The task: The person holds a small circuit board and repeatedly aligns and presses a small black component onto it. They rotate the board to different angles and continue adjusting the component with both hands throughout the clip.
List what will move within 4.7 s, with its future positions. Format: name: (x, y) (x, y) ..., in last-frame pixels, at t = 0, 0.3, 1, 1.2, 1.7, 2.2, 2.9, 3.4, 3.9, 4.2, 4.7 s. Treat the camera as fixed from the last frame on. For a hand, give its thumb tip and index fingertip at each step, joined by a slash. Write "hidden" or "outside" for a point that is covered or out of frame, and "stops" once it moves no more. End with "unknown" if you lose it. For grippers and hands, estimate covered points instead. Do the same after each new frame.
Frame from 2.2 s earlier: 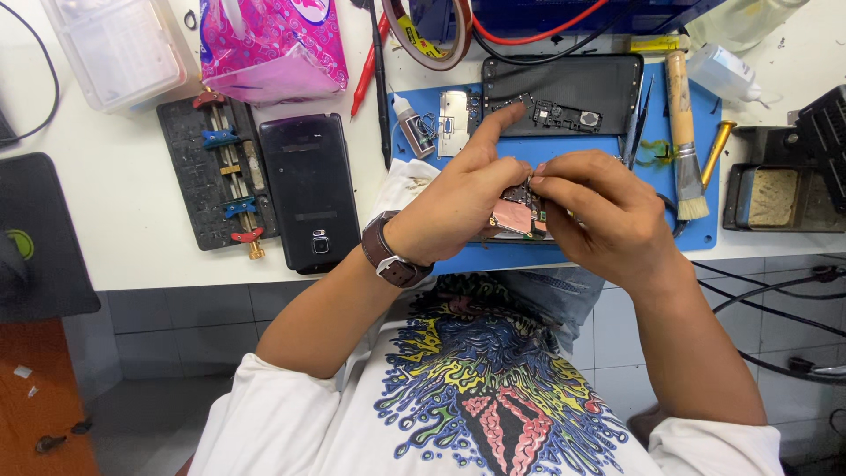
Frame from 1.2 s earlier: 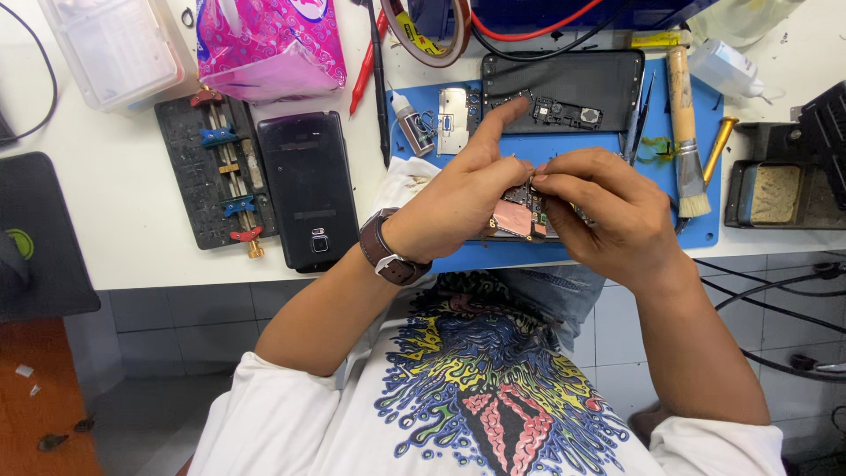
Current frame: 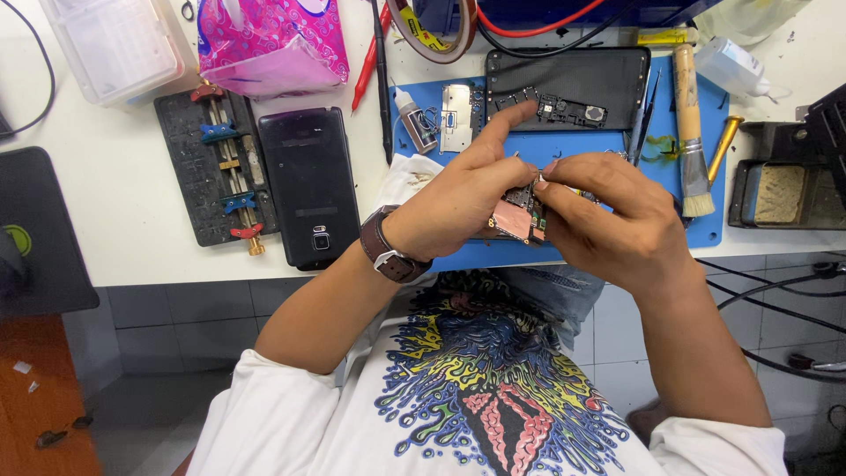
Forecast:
small circuit board with copper shield: (520, 212) (519, 212) (515, 222) (514, 221) (516, 219) (560, 107) (573, 96) (563, 90) (570, 90) stops
small black component: (541, 176) (543, 177) (534, 186) (533, 186) (534, 185) (594, 93) (590, 86) (589, 82) (588, 72) (595, 66) (599, 69)
left hand: (527, 174)/(542, 110) (530, 171)/(547, 111) (523, 174)/(537, 115) (517, 178)/(537, 119) (531, 172)/(538, 111) (569, 51)/(589, 52) (554, 54)/(595, 29) (556, 59)/(560, 33) (558, 64)/(570, 23) (557, 63)/(569, 35) (585, 82)/(579, 46)
right hand: (551, 195)/(541, 189) (553, 195)/(543, 190) (547, 207)/(536, 195) (550, 207)/(535, 193) (549, 199)/(536, 192) (599, 94)/(612, 82) (592, 95)/(605, 71) (606, 82)/(613, 65) (599, 75)/(604, 63) (610, 67)/(616, 56) (617, 66)/(624, 58)

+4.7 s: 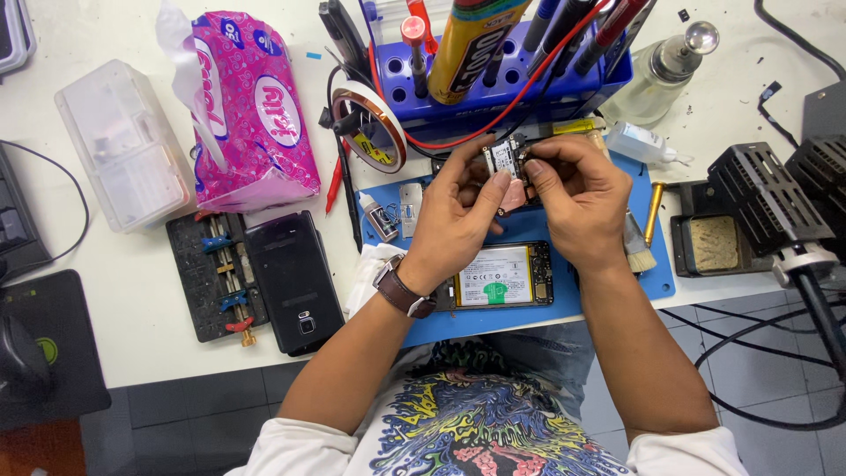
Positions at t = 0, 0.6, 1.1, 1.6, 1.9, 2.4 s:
small circuit board with copper shield: (506, 175) (503, 183) (499, 184) (469, 173) (412, 180) (422, 179)
small black component: (525, 157) (530, 159) (525, 164) (546, 157) (605, 143) (634, 126)
left hand: (506, 173)/(500, 144) (497, 174)/(508, 162) (500, 175)/(506, 164) (468, 164)/(478, 156) (404, 161)/(413, 172) (413, 161)/(419, 175)
right hand: (538, 153)/(543, 147) (543, 156)/(538, 155) (535, 161)/(532, 160) (551, 154)/(542, 157) (614, 145)/(604, 144) (648, 130)/(639, 128)

